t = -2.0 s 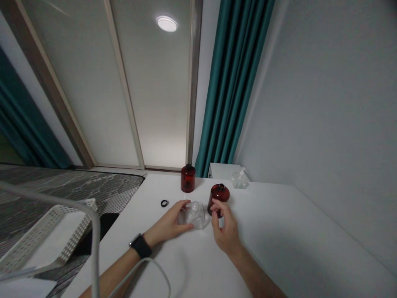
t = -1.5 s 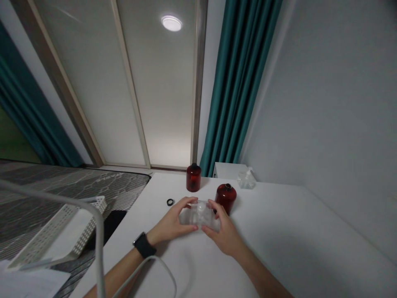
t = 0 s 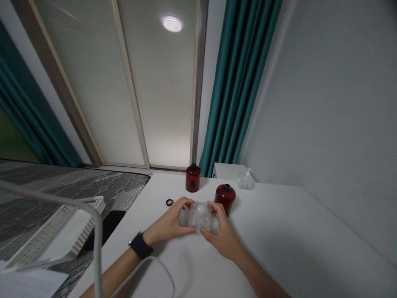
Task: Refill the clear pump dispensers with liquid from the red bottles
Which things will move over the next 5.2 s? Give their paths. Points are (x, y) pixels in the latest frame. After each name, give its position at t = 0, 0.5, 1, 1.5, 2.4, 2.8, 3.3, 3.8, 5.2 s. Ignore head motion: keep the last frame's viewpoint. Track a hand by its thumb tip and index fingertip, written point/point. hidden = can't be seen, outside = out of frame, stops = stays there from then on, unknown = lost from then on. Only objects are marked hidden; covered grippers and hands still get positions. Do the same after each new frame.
white pump head with tube: (201, 212) (206, 218) (204, 219) (205, 217) (205, 218) (205, 218) (207, 219) (207, 216) (221, 210)
left hand: (195, 229)/(195, 206) (200, 236)/(198, 213) (197, 236)/(197, 213) (196, 235)/(198, 212) (198, 234)/(199, 210) (198, 232)/(199, 210) (197, 233)/(200, 212) (199, 232)/(199, 211) (199, 238)/(200, 215)
right hand: (204, 229)/(207, 205) (208, 224)/(209, 204) (213, 218)/(208, 205) (207, 221)/(210, 203) (205, 225)/(207, 215) (203, 229)/(205, 216) (202, 229)/(203, 215) (203, 227)/(208, 213) (218, 213)/(218, 207)

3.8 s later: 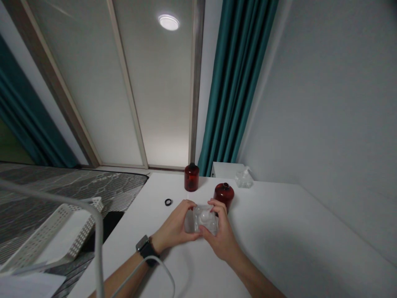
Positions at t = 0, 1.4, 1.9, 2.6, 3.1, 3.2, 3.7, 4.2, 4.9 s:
white pump head with tube: (207, 214) (220, 209) (220, 206) (216, 207) (220, 208) (219, 210) (204, 217) (175, 193) (170, 196)
left hand: (198, 231)/(199, 210) (199, 237)/(200, 214) (197, 234)/(197, 216) (197, 232)/(198, 214) (197, 226)/(198, 202) (194, 216)/(196, 202) (197, 220)/(198, 219) (168, 196)/(168, 199) (162, 199)/(162, 200)
right hand: (202, 225)/(207, 212) (217, 211)/(217, 205) (219, 208)/(219, 201) (216, 211)/(214, 202) (218, 210)/(221, 203) (217, 211)/(219, 204) (203, 221)/(204, 212) (206, 219)/(206, 204) (206, 220)/(206, 204)

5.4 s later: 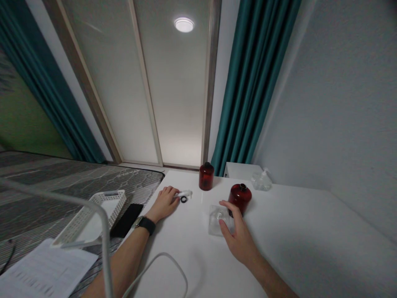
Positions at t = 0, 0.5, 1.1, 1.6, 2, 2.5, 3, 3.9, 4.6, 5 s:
clear square dispenser bottle: (218, 221) (218, 221) (218, 221) (220, 218) (215, 214) (214, 213) (214, 213) (214, 212) (217, 219) (222, 224)
dark red bottle: (239, 199) (239, 199) (240, 200) (241, 201) (240, 206) (241, 209) (239, 211) (238, 211) (243, 218) (245, 228)
left hand: (178, 197)/(180, 195) (204, 202)/(207, 193) (219, 225)/(220, 206) (217, 227)/(218, 205) (211, 220)/(212, 201) (211, 218)/(212, 199) (212, 221)/(212, 198) (217, 225)/(212, 198) (220, 231)/(219, 202) (224, 238)/(224, 207)
right hand: (223, 219)/(222, 203) (242, 211)/(237, 203) (243, 200)/(248, 189) (237, 201)/(248, 188) (247, 210)/(247, 192) (237, 210)/(245, 195) (233, 206)/(239, 191) (233, 207)/(240, 193) (237, 223)/(236, 202) (242, 237)/(233, 212)

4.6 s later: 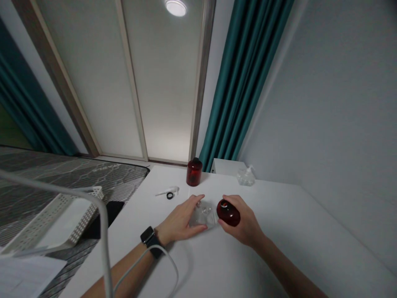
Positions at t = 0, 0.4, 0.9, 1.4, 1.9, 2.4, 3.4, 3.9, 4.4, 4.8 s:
clear square dispenser bottle: (203, 215) (207, 220) (208, 222) stops
dark red bottle: (228, 213) (230, 222) (229, 224) (227, 223) (227, 221) (228, 221) (228, 219) stops
left hand: (205, 227)/(205, 198) (209, 233)/(210, 203) (211, 236)/(212, 211) (207, 237)/(209, 211) (209, 236)/(209, 214) (209, 239)/(214, 216) (212, 241)/(216, 212) stops
right hand: (222, 218)/(222, 198) (226, 231)/(219, 208) (226, 236)/(217, 215) (223, 235)/(214, 214) (224, 233)/(214, 213) stops

